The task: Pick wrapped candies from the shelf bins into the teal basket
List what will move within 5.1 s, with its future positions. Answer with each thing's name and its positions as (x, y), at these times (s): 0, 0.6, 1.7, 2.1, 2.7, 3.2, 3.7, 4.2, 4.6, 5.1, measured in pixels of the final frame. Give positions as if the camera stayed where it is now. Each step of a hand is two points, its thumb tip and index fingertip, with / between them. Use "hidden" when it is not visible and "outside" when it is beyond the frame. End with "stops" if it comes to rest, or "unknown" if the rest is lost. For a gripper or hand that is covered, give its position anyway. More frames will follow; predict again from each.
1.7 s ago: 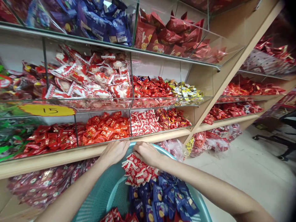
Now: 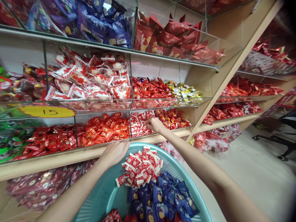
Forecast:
teal plastic basket: (141, 197) (141, 196) (140, 196) (141, 197) (142, 196) (142, 197) (140, 205) (139, 207) (139, 208) (139, 213)
red and white wrapped candy: (148, 125) (138, 149) hidden hidden hidden hidden hidden hidden hidden hidden
red and white wrapped candy: hidden hidden hidden hidden hidden (147, 119) (140, 156) (136, 155) hidden hidden
red and white wrapped candy: hidden hidden hidden (127, 197) (127, 197) (127, 197) (127, 197) (127, 197) (127, 197) (120, 193)
left hand: (130, 143)/(126, 150) (131, 143)/(128, 147) (130, 143)/(127, 147) (130, 143)/(126, 149) (130, 143)/(126, 149) (130, 143)/(126, 149) stops
right hand: (148, 125)/(148, 126) (140, 147)/(139, 149) (138, 142)/(140, 142) (148, 123)/(147, 124) (142, 128)/(143, 126) (147, 122)/(147, 124) (140, 152)/(141, 154) (139, 151)/(140, 155) (140, 150)/(141, 151) (126, 212)/(121, 205)

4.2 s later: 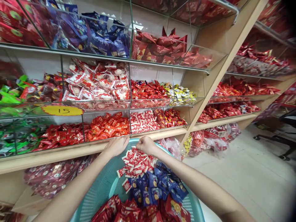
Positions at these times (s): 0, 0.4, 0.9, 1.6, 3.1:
red and white wrapped candy: (127, 185) (127, 185) (121, 182) (121, 179) (134, 148)
right hand: (138, 146)/(139, 149) (139, 144)/(140, 146) (126, 195)/(122, 190) (124, 187)/(123, 186) (138, 152)/(135, 146)

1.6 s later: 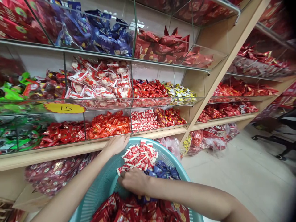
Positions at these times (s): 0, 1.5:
teal plastic basket: (137, 192) (139, 186)
red and white wrapped candy: (122, 176) (135, 147)
right hand: (125, 184)/(124, 183) (139, 150)/(136, 144)

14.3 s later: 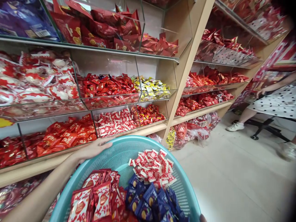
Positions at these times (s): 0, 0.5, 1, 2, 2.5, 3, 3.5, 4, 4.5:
teal plastic basket: (126, 194) (124, 180) (115, 185) (121, 177) (118, 190) (114, 188) (118, 183) (117, 185) (117, 188)
red and gold wrapped candy: hidden hidden hidden (145, 116) (121, 148) (111, 166) (112, 169) stops
left hand: (115, 143)/(119, 139) (113, 142)/(114, 147) (103, 146)/(104, 152) (104, 147)/(106, 153) (103, 148)/(105, 153) (103, 148)/(104, 153) (103, 147)/(108, 150) (103, 148)/(106, 152) (103, 148)/(107, 152)

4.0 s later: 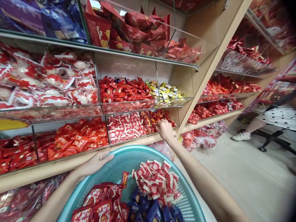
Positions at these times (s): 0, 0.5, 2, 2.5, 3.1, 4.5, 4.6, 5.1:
red and gold wrapped candy: (158, 125) (161, 130) (128, 188) stops
red and gold wrapped candy: hidden hidden (159, 122) (163, 121) (143, 144) (131, 187) stops
right hand: (157, 126)/(158, 126) (160, 127)/(160, 129) (158, 123)/(159, 123) (163, 118)/(163, 120) (148, 140)/(149, 142) (153, 125)/(155, 126) (154, 124)/(155, 126) (156, 125)/(156, 126)

